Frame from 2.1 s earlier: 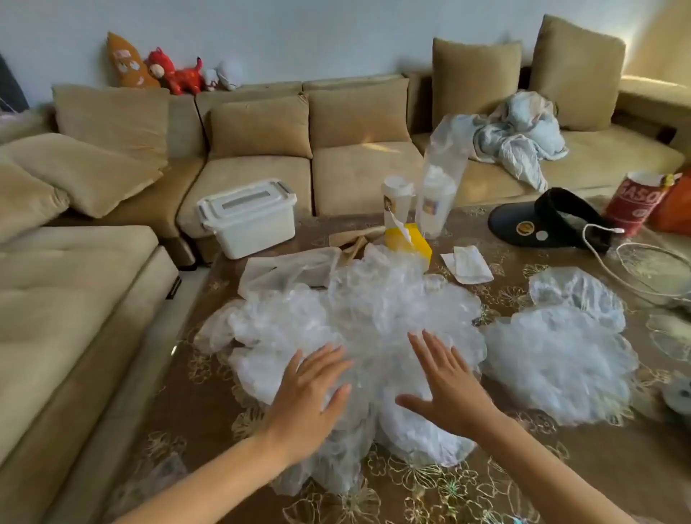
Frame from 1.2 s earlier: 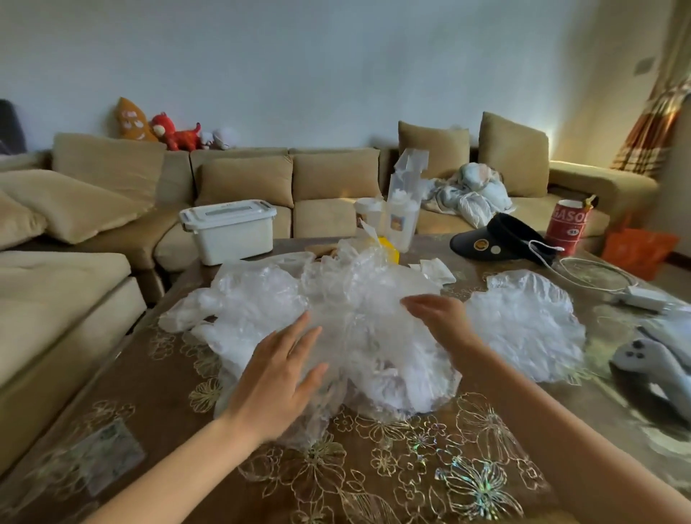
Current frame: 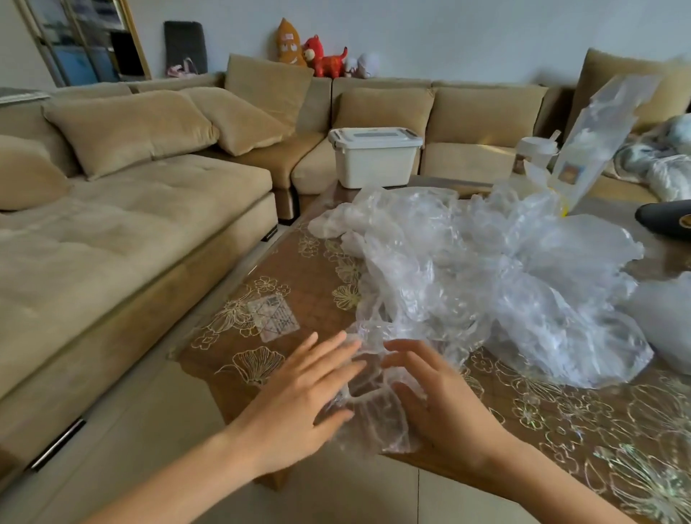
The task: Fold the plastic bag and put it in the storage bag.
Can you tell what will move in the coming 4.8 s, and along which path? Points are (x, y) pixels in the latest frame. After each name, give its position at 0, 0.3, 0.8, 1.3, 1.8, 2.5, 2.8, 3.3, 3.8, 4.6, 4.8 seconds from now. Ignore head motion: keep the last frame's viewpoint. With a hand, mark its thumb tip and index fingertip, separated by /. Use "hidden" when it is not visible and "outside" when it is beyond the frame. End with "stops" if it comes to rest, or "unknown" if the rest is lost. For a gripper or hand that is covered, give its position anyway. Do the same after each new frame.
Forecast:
clear elastic-rimmed plastic bag: (373, 405) (361, 391) (333, 357) (303, 365) (313, 352) (320, 346) (327, 350) (335, 352) (325, 399) (329, 407) (330, 408)
left hand: (360, 408)/(370, 349) (354, 438)/(353, 349) (305, 307)/(303, 325) (243, 316)/(240, 305) (296, 397)/(308, 330) (276, 347)/(284, 351) (299, 323)/(283, 361) (294, 335)/(283, 338) (315, 337)/(304, 342) (329, 349)/(335, 349) (328, 346)/(330, 352)
right hand: (387, 382)/(371, 358) (374, 450)/(359, 354) (360, 354)/(347, 327) (325, 437)/(304, 348) (332, 393)/(319, 361) (358, 346)/(380, 366) (364, 327)/(397, 366) (377, 330)/(393, 341) (309, 374)/(308, 356) (334, 352)/(322, 345) (346, 350)/(335, 342)

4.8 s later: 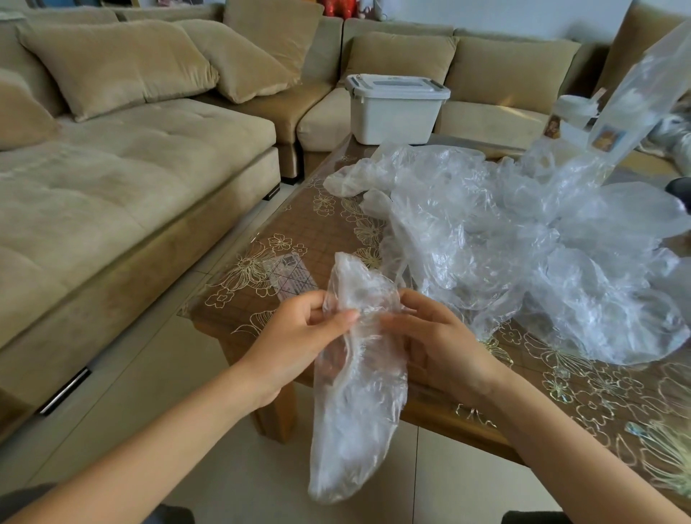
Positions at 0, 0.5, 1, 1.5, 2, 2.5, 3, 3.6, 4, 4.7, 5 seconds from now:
clear elastic-rimmed plastic bag: (358, 376) (373, 372) (355, 351) (348, 326) (365, 332) (360, 323) (382, 335) (443, 331) (647, 325) outside outside
left hand: (358, 313)/(359, 318) (336, 287)/(371, 309) (362, 331)/(372, 329) (358, 329)/(357, 318) (371, 357)/(386, 333) (356, 338)/(387, 310) (364, 320)/(390, 311) (437, 311)/(444, 306) (628, 289)/(643, 297) outside (647, 261)/(646, 227)
right hand: (377, 317)/(363, 308) (400, 324)/(373, 329) (397, 348)/(368, 278) (337, 373)/(323, 369) (341, 371)/(367, 348) (373, 354)/(350, 325) (373, 350)/(367, 340) (432, 312)/(438, 327) (660, 322)/(649, 292) outside outside

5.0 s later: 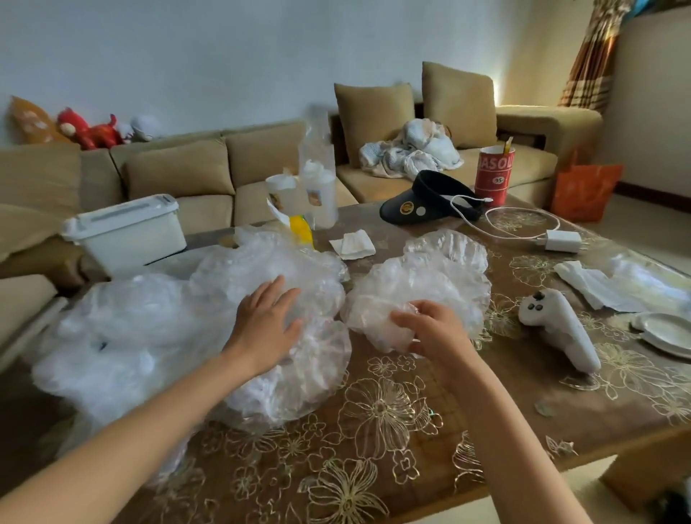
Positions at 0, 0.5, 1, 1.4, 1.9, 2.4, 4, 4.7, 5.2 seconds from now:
clear elastic-rimmed plastic bag: (383, 321) (377, 317) (250, 310) (250, 299) (229, 288) (230, 347) hidden hidden hidden
frosted white drawstring storage bag: (184, 263) (184, 263) (184, 263) (177, 268) (117, 170) (126, 342) hidden outside outside
left hand: (299, 310)/(296, 280) (288, 286)/(265, 265) (112, 279)/(129, 275) (184, 261)/(183, 239) (87, 164)/(95, 172) (51, 340)/(88, 332) unknown
right hand: (389, 317)/(393, 315) (384, 311)/(387, 307) (249, 302)/(251, 300) (252, 291)/(251, 293) (232, 281)/(231, 282) (233, 342)/(233, 338) unknown

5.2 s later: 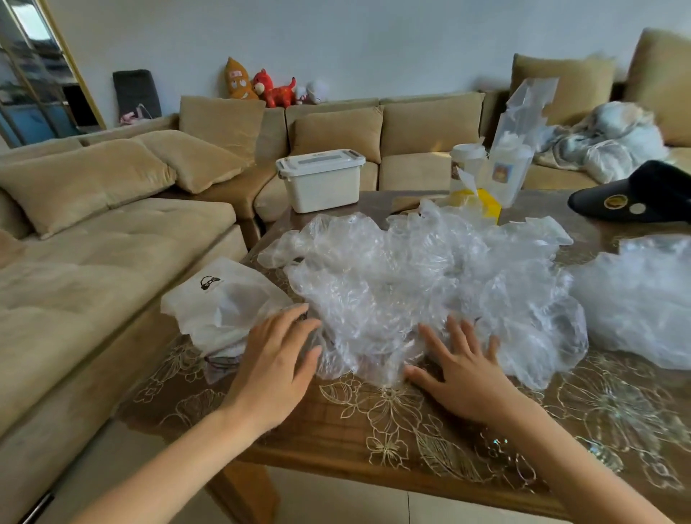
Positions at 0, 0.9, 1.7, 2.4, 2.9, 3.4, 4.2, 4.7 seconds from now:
clear elastic-rimmed plastic bag: hidden (554, 329) (572, 349) (453, 405) (447, 425) (446, 411) (464, 411) (461, 397)
left hand: (324, 344)/(322, 321) (411, 336)/(413, 305) (515, 343)/(517, 333) (384, 341)/(393, 319) (446, 423)/(429, 351) (416, 466)/(415, 413) (422, 397)/(418, 407) (413, 351)/(394, 354)
right hand: (405, 363)/(420, 313) (509, 335)/(478, 336) (622, 375)/(625, 331) (488, 342)/(490, 321) (465, 454)/(468, 358) (453, 510)/(454, 452) (480, 462)/(473, 404) (507, 371)/(522, 383)

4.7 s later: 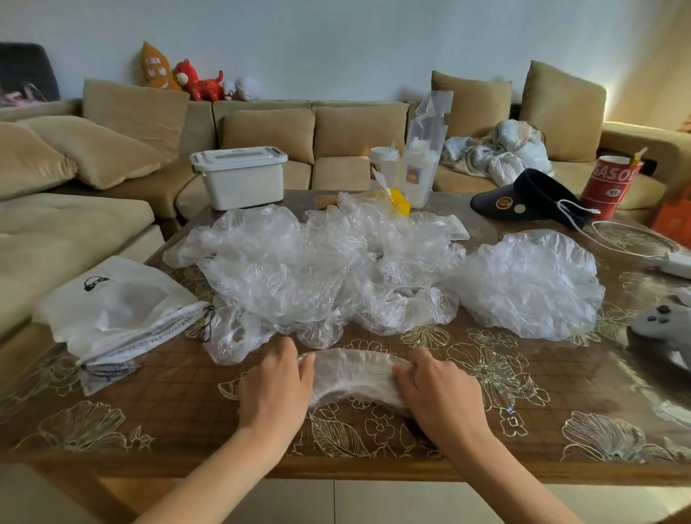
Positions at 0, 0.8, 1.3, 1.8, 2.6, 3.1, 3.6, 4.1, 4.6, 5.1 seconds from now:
clear elastic-rimmed plastic bag: (354, 378) (325, 401) (317, 415) (343, 400) (350, 410) (337, 386) (357, 380) (341, 366) (342, 392) (320, 399)
left hand: (312, 339)/(296, 344) (324, 319)/(300, 309) (360, 355)/(334, 330) (344, 355)/(340, 355) (362, 363)/(373, 382) (348, 367)/(354, 365) (361, 364)/(388, 360) (335, 384)/(351, 353) (333, 396)/(355, 381) (306, 368)/(330, 391)
right hand: (396, 350)/(410, 361) (315, 437)/(304, 413) (359, 428)/(316, 355) (345, 351)/(342, 349) (390, 359)/(353, 361) (352, 422)/(336, 402) (347, 385)/(373, 419) (356, 364)/(359, 362) (343, 395)/(333, 377) (318, 410)/(313, 402)

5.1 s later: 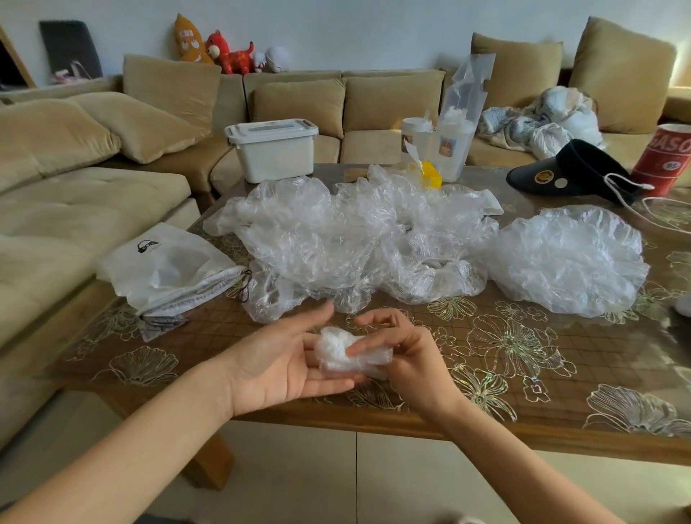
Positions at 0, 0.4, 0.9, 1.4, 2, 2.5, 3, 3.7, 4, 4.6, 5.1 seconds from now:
clear elastic-rimmed plastic bag: (351, 352) (285, 336) (201, 307) (191, 285) hidden hidden hidden hidden hidden hidden hidden
clear elastic-rimmed plastic bag: hidden hidden hidden hidden hidden (253, 289) (285, 330) (295, 332) (306, 340) (287, 346) (315, 333)
frosted white drawstring storage bag: (171, 270) (171, 270) (159, 266) (161, 254) (171, 266) (151, 263) (161, 267) stops
left hand: (339, 325)/(359, 348) (271, 330)/(282, 314) (179, 312)/(169, 272) (139, 270)/(149, 239) (178, 298)/(191, 270) (217, 294)/(228, 275) (255, 294)/(292, 297) (261, 290)/(271, 294) (257, 299)/(265, 302) (277, 300)/(290, 303) (271, 292)/(279, 294)
right hand: (348, 364)/(344, 355) (272, 312)/(275, 302) (205, 302)/(205, 290) (201, 280)/(197, 275) (207, 303)/(197, 291) (266, 307)/(263, 309) (295, 291)/(301, 291) (330, 305)/(326, 315) (345, 321)/(350, 306) (312, 314)/(313, 294) (355, 288)/(368, 292)

